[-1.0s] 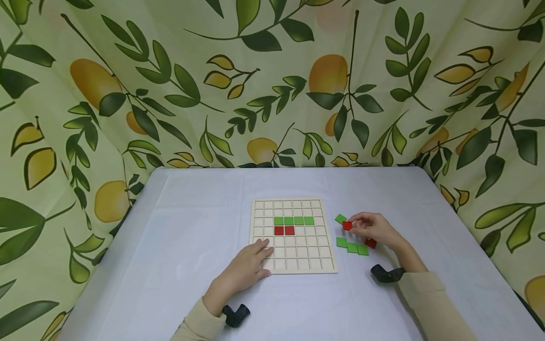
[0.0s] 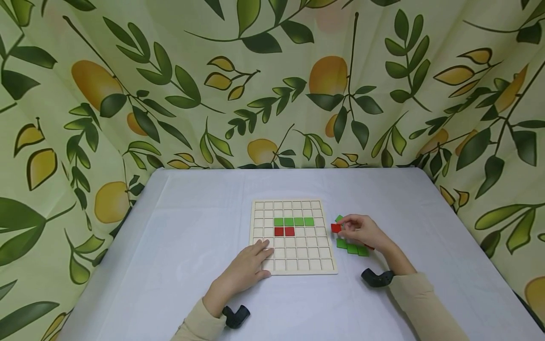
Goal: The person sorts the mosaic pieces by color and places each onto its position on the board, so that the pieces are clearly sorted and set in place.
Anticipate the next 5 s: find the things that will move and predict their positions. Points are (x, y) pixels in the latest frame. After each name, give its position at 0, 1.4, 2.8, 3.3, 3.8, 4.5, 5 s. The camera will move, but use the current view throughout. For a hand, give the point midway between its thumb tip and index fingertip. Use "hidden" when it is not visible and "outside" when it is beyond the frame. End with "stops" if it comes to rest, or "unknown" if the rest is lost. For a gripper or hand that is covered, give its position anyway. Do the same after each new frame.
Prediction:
red square tile: (336, 228) (312, 232) (301, 230) stops
right hand: (343, 231) (318, 236) (306, 233) (305, 233) (305, 234) (305, 234) (310, 234)

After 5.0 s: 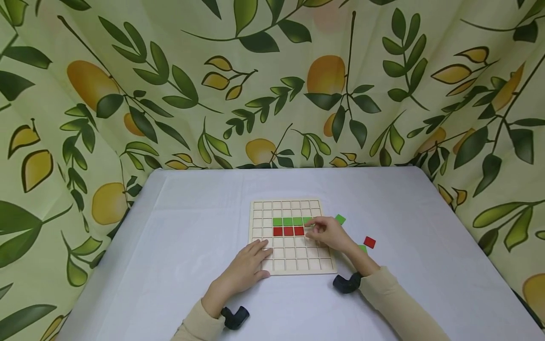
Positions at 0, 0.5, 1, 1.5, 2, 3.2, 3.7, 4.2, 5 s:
right hand: (309, 234) (318, 233) (331, 235) (344, 237) (356, 235) (375, 241) (377, 246) stops

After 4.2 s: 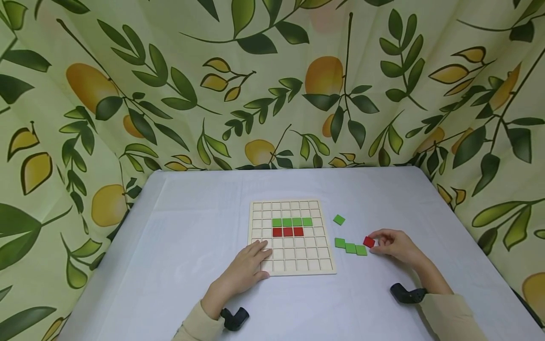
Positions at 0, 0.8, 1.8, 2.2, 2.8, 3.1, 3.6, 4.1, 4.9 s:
red square tile: (369, 242) (368, 241) (368, 239) (365, 238) (357, 238) (352, 236) (335, 233) (321, 231) (312, 231)
right hand: (375, 246) (377, 246) (377, 243) (374, 242) (366, 241) (359, 239) (342, 237) (329, 235) (318, 234)

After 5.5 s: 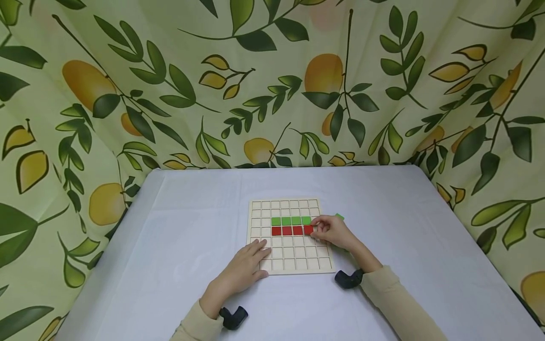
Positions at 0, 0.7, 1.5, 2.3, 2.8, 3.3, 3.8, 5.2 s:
right hand: (315, 233) (314, 233) (313, 233) (315, 233) (322, 233) (331, 230) (339, 226) (346, 222)

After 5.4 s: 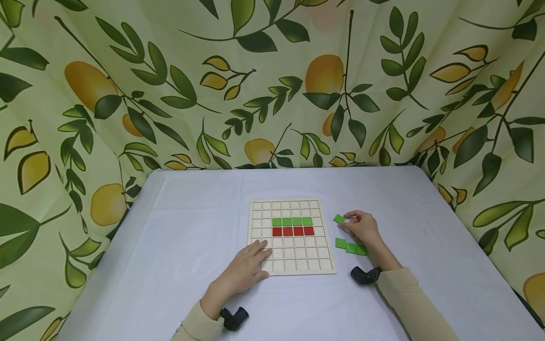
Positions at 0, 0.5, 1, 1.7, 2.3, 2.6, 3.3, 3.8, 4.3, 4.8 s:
green square tile: (339, 219) (339, 219) (339, 219) (336, 220) (330, 223) (326, 225) (313, 233) (302, 237) (295, 238) (287, 239)
right hand: (347, 223) (347, 223) (347, 222) (344, 224) (338, 227) (334, 229) (319, 237) (308, 242) (300, 242) (292, 244)

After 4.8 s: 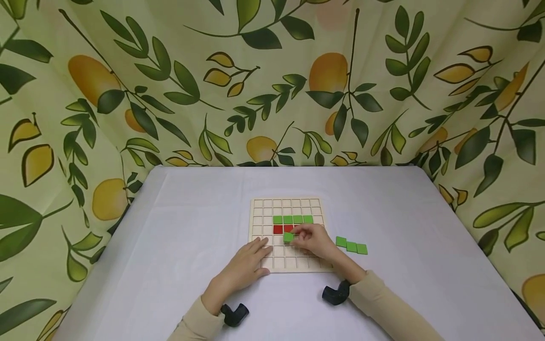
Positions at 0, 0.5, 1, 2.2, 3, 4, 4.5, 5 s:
green square tile: (289, 237) (285, 238) (280, 238) stops
right hand: (293, 242) (289, 243) (284, 242) (282, 242) (283, 243) (302, 248) (316, 247) (332, 244)

